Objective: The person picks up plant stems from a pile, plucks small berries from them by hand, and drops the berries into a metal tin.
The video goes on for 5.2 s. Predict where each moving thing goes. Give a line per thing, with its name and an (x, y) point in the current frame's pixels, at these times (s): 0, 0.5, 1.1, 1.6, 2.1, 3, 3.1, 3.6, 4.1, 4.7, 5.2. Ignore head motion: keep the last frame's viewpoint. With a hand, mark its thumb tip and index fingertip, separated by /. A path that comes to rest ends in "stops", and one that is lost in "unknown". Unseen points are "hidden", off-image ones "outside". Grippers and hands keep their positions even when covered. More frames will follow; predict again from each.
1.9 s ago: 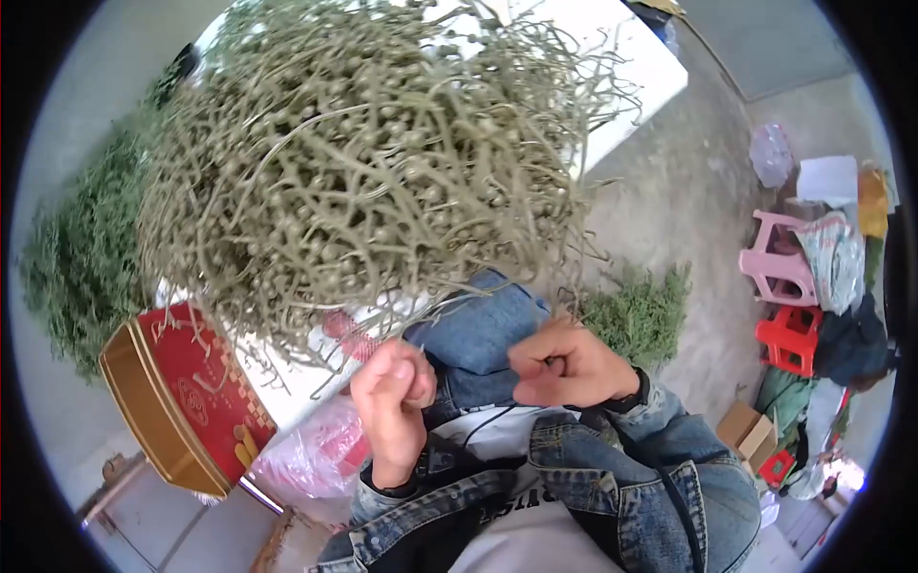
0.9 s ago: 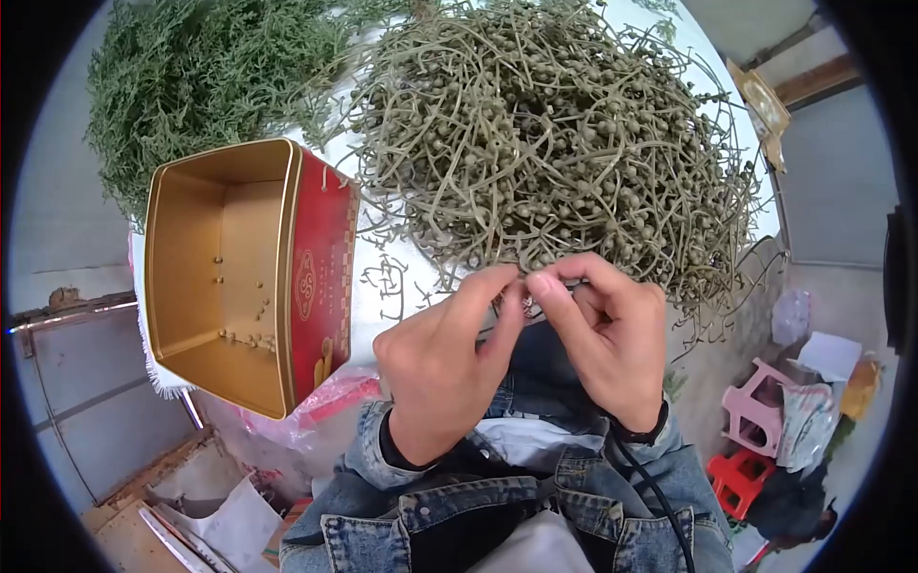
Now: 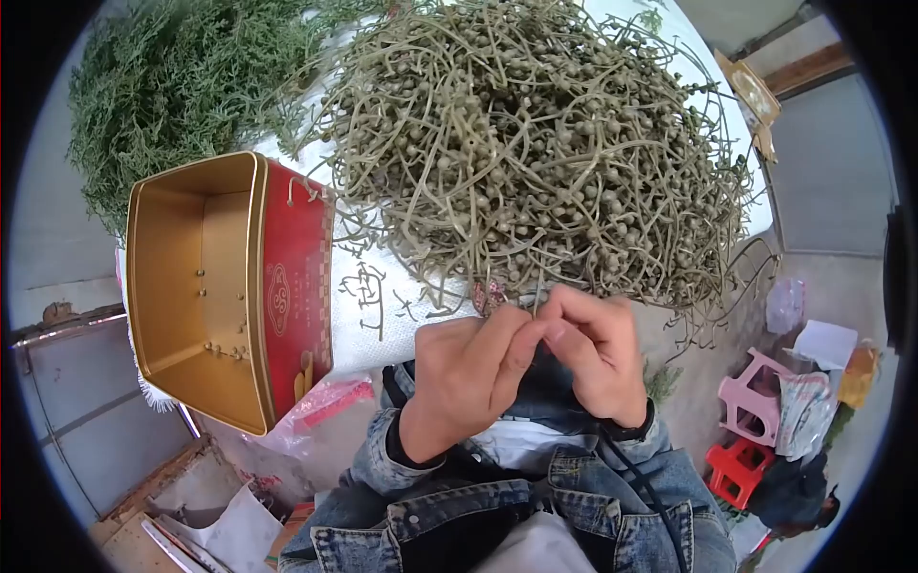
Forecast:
branching green stem with berries: (488, 222) (482, 226) (479, 234) (483, 238) (498, 220) (471, 199) (471, 199) (471, 199) (461, 218) (446, 220) (448, 232)
left hand: (530, 323)/(517, 332) (522, 319)/(517, 362) (454, 336)/(461, 349) (542, 303)/(532, 350) (565, 283)/(564, 335) (488, 299)/(482, 273) (480, 305)/(480, 279) (453, 298)/(443, 277) (467, 302)/(462, 288) (431, 327)/(448, 342) (452, 356)/(440, 362)
right hand: (549, 317)/(564, 343) (535, 331)/(546, 354) (587, 339)/(584, 357) (531, 370)/(560, 369) (574, 337)/(586, 361) (553, 385)/(539, 398) (522, 348)/(524, 353) (518, 305)/(539, 285) (514, 309)/(528, 303) (479, 387)/(503, 370) (461, 338)/(469, 356)

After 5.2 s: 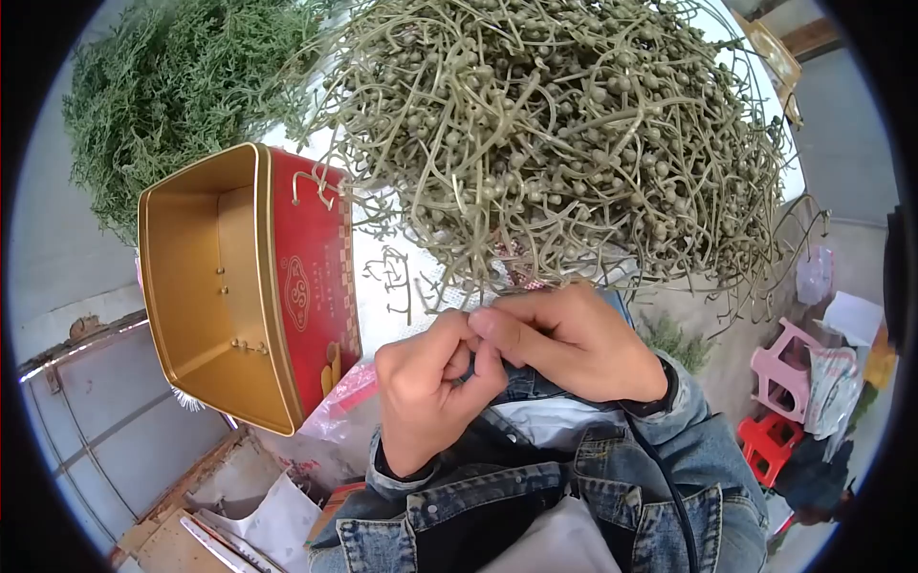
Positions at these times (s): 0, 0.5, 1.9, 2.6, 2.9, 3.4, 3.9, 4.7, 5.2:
branching green stem with berries: (473, 208) (477, 208) (477, 181) (468, 176) (476, 177) (461, 189) (465, 192) (483, 186) (491, 181)
left hand: (485, 340)/(472, 346) (488, 331)/(484, 335) (520, 276)/(506, 326) (405, 292)/(421, 325) (486, 254)/(474, 282) (475, 294)/(464, 325) (489, 325)/(479, 330) (468, 319)/(492, 353) (456, 251)/(474, 299)
right hand: (494, 320)/(503, 339) (484, 329)/(486, 348) (510, 341)/(522, 335) (565, 390)/(574, 379) (550, 401)/(576, 392) (494, 314)/(505, 342) (478, 307)/(499, 330) (511, 268)/(519, 320) (528, 273)/(546, 319)

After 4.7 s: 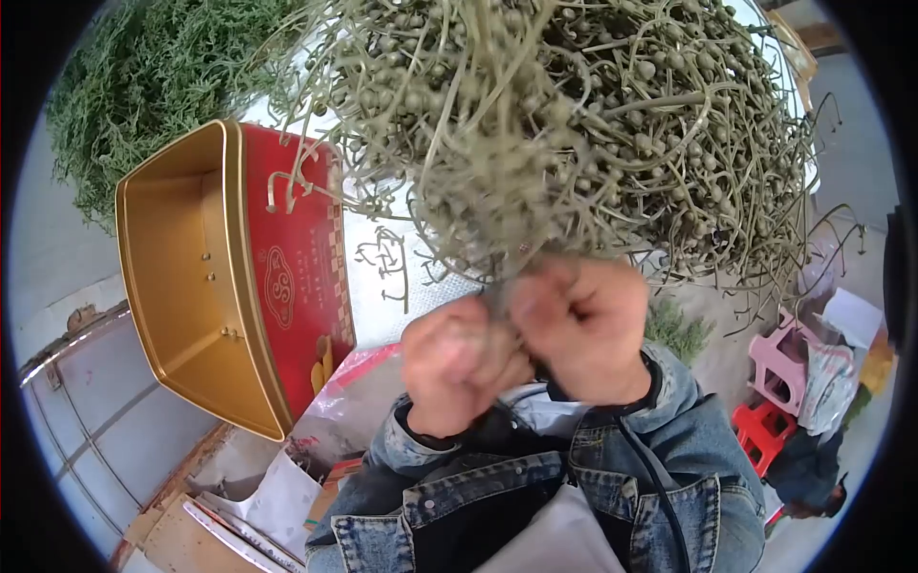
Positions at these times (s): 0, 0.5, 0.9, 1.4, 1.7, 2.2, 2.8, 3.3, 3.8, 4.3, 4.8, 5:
branching green stem with berries: (495, 165) (508, 158) (501, 164) (510, 183) (513, 178) (525, 170) (506, 174) (505, 171) (506, 174) (503, 176) (490, 154) (496, 160)
left hand: (473, 317)/(499, 353) (460, 237)/(480, 292) (431, 301)/(446, 332) (486, 338)/(484, 331) (492, 334)/(495, 326) (521, 331)/(516, 340) (457, 306)/(479, 360) (502, 332)/(477, 343) (500, 348)/(489, 344) (491, 377)/(513, 386) (450, 235)/(448, 282) (463, 247)/(442, 284)
right hand: (525, 261)/(531, 318) (544, 267)/(562, 320) (560, 230)/(562, 291) (490, 320)/(512, 333) (506, 338)/(503, 324) (518, 334)/(506, 311) (520, 363)/(533, 342) (515, 308)/(533, 335) (467, 314)/(497, 346) (505, 240)/(523, 322) (510, 253)/(535, 323) (509, 252)/(528, 322)

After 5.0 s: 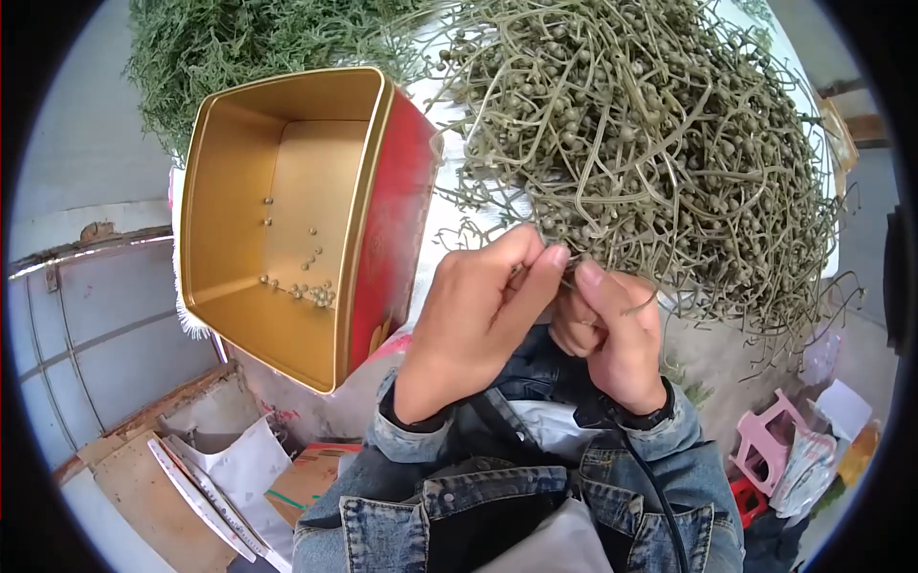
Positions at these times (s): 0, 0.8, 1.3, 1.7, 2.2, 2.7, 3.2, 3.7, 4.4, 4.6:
branching green stem with berries: (595, 186) (583, 201) (579, 198) (583, 190) (600, 170) (578, 182) (585, 179) (586, 187) (594, 188) (587, 187)
left hand: (549, 251)/(520, 280) (528, 301)/(519, 319) (536, 315)/(519, 325) (535, 338)/(524, 351) (495, 363)/(518, 401) (539, 276)/(547, 317) (542, 333)/(548, 377) (523, 315)/(537, 389) (494, 311)/(515, 361) (512, 304)/(541, 333)
right hand: (591, 264)/(590, 327) (542, 283)/(556, 338) (534, 269)/(552, 332) (536, 248)/(544, 312) (562, 223)/(570, 306) (534, 272)/(528, 293) (589, 254)/(587, 332) (622, 247)/(606, 339) (653, 249)/(642, 339) (624, 257)/(636, 347)

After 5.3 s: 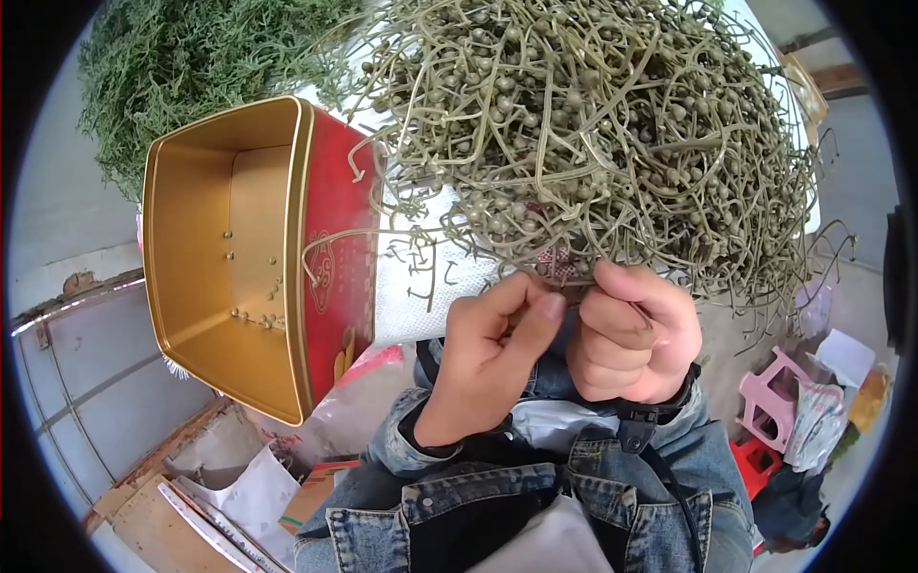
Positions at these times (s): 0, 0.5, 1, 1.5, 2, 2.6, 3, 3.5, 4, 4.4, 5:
branching green stem with berries: (538, 193) (544, 189) (529, 206) (521, 216) (525, 207) (531, 210) (538, 229) (527, 224) (583, 210) (562, 206) (560, 215)
left hand: (559, 307)/(549, 323) (552, 290)/(541, 305) (508, 351)/(514, 371) (482, 358)/(496, 382) (477, 336)/(467, 379) (535, 362)/(499, 413) (494, 341)/(507, 399) (515, 322)/(529, 345) (524, 315)/(550, 289) (520, 283)/(549, 299) (503, 276)/(515, 340)
right hand: (601, 261)/(651, 328) (624, 250)/(670, 329) (545, 307)/(575, 354) (498, 395)/(533, 373) (506, 377)/(521, 359) (558, 409)/(573, 399) (553, 409)/(564, 382) (524, 379)/(541, 360) (563, 359)/(581, 347) (563, 361)/(578, 351) (567, 419)/(595, 401)

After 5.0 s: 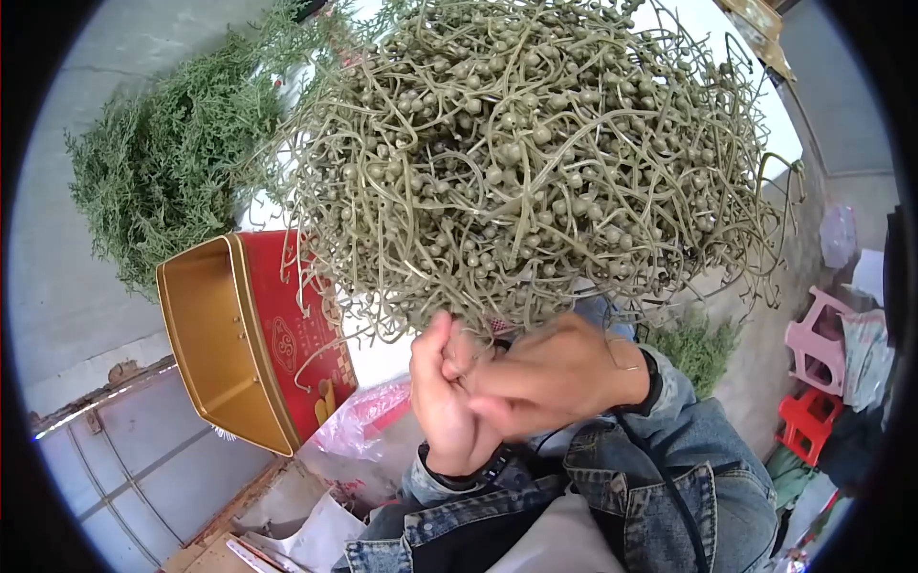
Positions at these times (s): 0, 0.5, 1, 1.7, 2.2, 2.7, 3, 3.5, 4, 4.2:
branching green stem with berries: (466, 251) (426, 255) (434, 268) (447, 269) (441, 278) (433, 291) (437, 295) (442, 290) (454, 292) (449, 293)
handful of small green berries: hidden hidden hidden (545, 367) (524, 375) hidden hidden hidden hidden hidden
left hand: (425, 318)/(443, 371) (425, 339)/(443, 391) (413, 372)/(420, 396) (456, 365)/(473, 369) (444, 392)/(469, 410) (447, 401)/(451, 442) (445, 401)/(447, 428) (388, 398)/(427, 420) (479, 369)/(474, 395) (458, 362)/(467, 401)
right hand: (489, 437)/(522, 418) (509, 421)/(506, 430) (492, 436)/(524, 430) (495, 373)/(497, 361) (481, 407)/(482, 390) (469, 414)/(478, 401) (464, 417)/(485, 410) (485, 435)/(509, 424) (489, 409)/(497, 391) (478, 414)/(492, 399)

